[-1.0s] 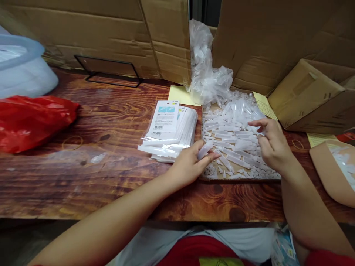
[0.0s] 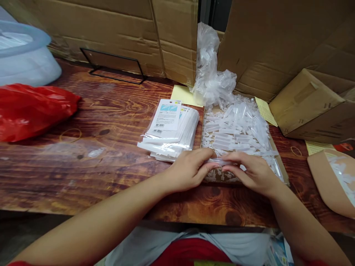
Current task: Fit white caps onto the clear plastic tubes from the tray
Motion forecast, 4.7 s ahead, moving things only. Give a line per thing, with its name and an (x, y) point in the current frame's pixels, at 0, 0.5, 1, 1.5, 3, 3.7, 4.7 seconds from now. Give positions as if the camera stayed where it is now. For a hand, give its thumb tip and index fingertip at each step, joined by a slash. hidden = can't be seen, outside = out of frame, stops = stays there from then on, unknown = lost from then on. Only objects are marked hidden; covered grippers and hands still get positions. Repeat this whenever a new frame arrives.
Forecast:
clear plastic tube: (220, 161) (220, 159) (222, 162) (253, 143) hidden hidden hidden
clear plastic tube: hidden hidden hidden hidden (220, 160) (213, 156) (216, 156)
left hand: (218, 163)/(214, 165) (217, 159)/(212, 167) (219, 160)/(211, 167) (213, 159)/(215, 143) (213, 163)/(217, 161) (213, 159)/(213, 159) (215, 160)/(217, 159)
right hand: (226, 165)/(220, 159) (230, 159)/(228, 158) (225, 163)/(226, 166) (248, 137)/(250, 153) (233, 169)/(235, 161) (243, 165)/(239, 166) (228, 154)/(228, 152)

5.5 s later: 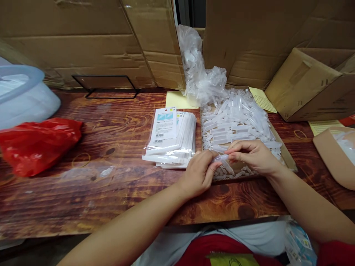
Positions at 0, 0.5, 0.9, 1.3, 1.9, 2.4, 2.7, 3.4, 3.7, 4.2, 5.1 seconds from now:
clear plastic tube: (220, 158) (220, 154) (220, 158) (216, 153) (218, 156) (223, 158) (221, 159) (220, 158) (220, 159) (256, 116) hidden
left hand: (219, 161)/(219, 161) (218, 159)/(218, 157) (217, 163)/(217, 160) (214, 158)/(216, 156) (216, 160)/(217, 160) (218, 163)/(218, 163) (217, 163)/(217, 164) (217, 162)/(216, 163) (220, 165)/(220, 165) (220, 164)/(221, 158) (232, 175)/(228, 165)
right hand: (227, 156)/(228, 154) (215, 132)/(217, 136) (208, 115)/(205, 114) (226, 119)/(223, 117) (226, 156)/(222, 155) (223, 161)/(222, 157) (223, 160)/(222, 162) (223, 159)/(222, 159) (222, 157)/(229, 166) (264, 120)/(260, 116) (271, 128)/(275, 128)

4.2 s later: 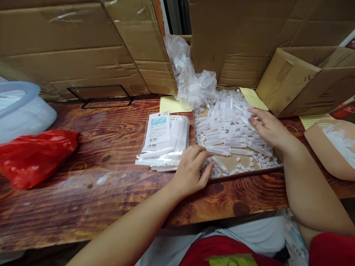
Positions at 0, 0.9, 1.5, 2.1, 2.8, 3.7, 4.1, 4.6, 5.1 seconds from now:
clear plastic tube: hidden (260, 122) (202, 146) (203, 147) (212, 151) (215, 152) (216, 153) (213, 157) (213, 158)
left hand: (212, 163)/(213, 157) (224, 173)/(221, 164) (209, 157)/(214, 148) (205, 152)/(209, 143) (210, 157)/(214, 144) (210, 159)/(215, 150) (210, 159)/(215, 150) (213, 163)/(218, 156) (212, 163)/(217, 157)
right hand: (253, 118)/(249, 114) (261, 126)/(265, 125) (211, 156)/(212, 156) (234, 163)/(231, 169) (228, 161)/(225, 166) (238, 161)/(230, 165) (235, 158)/(231, 160) (218, 152)/(219, 150) (221, 152)/(222, 151)

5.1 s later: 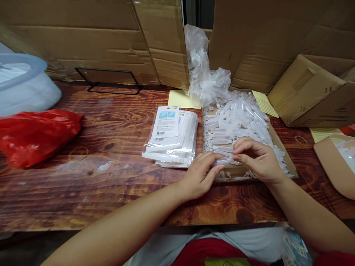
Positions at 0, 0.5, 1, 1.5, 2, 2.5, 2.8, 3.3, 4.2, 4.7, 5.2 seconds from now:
clear plastic tube: (224, 160) (223, 159) (221, 159) (226, 164) (219, 157) (221, 154) (223, 158) (225, 159) (224, 162) (265, 121) hidden
left hand: (222, 165)/(226, 160) (221, 163)/(226, 159) (218, 164)/(222, 159) (224, 170)/(227, 162) (216, 162)/(222, 156) (217, 159)/(222, 154) (220, 162)/(224, 159) (222, 163)/(222, 163) (222, 167)/(223, 162) (222, 143)/(223, 142) (228, 138)/(226, 135)
right hand: (234, 155)/(236, 154) (233, 156)/(235, 153) (229, 157)/(232, 157) (223, 115)/(224, 120) (216, 101)/(212, 96) (233, 155)/(230, 152) (233, 158)/(228, 158) (232, 158)/(235, 163) (228, 160)/(236, 169) (263, 121)/(262, 122) (254, 165)/(250, 170)

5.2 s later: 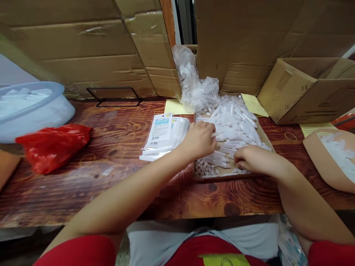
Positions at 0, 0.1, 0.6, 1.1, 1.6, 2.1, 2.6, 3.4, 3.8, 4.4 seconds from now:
clear plastic tube: hidden (216, 138) (206, 156) (205, 155) (201, 148) (198, 148) (200, 150) (208, 156) (205, 159) (206, 160)
left hand: (214, 139)/(213, 136) (215, 143)/(214, 141) (206, 159)/(206, 158) (204, 158)/(205, 159) (200, 153)/(200, 152) (196, 154)/(199, 153) (200, 155)/(202, 155) (205, 160)/(206, 160) (204, 161)/(206, 160) (203, 163)/(204, 162)
right hand: (241, 163)/(238, 168) (242, 163)/(236, 168) (223, 144)/(226, 144) (214, 147)/(213, 148) (197, 134)/(201, 135) (203, 111)/(199, 106) (206, 147)/(207, 144) (211, 155)/(211, 155) (209, 156)/(214, 160) (210, 161)/(209, 161)

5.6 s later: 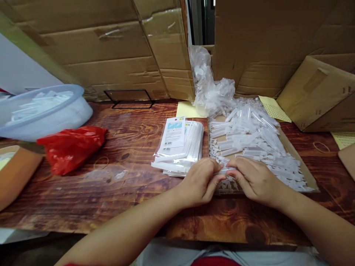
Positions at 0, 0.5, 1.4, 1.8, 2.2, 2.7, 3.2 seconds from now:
clear plastic tube: (224, 171) (257, 127) hidden hidden hidden hidden hidden
right hand: (230, 172)/(225, 171) (261, 130)/(259, 126) (286, 152)/(288, 152) (281, 175)/(272, 159) (276, 172)/(270, 161) (270, 164)/(268, 162) unknown

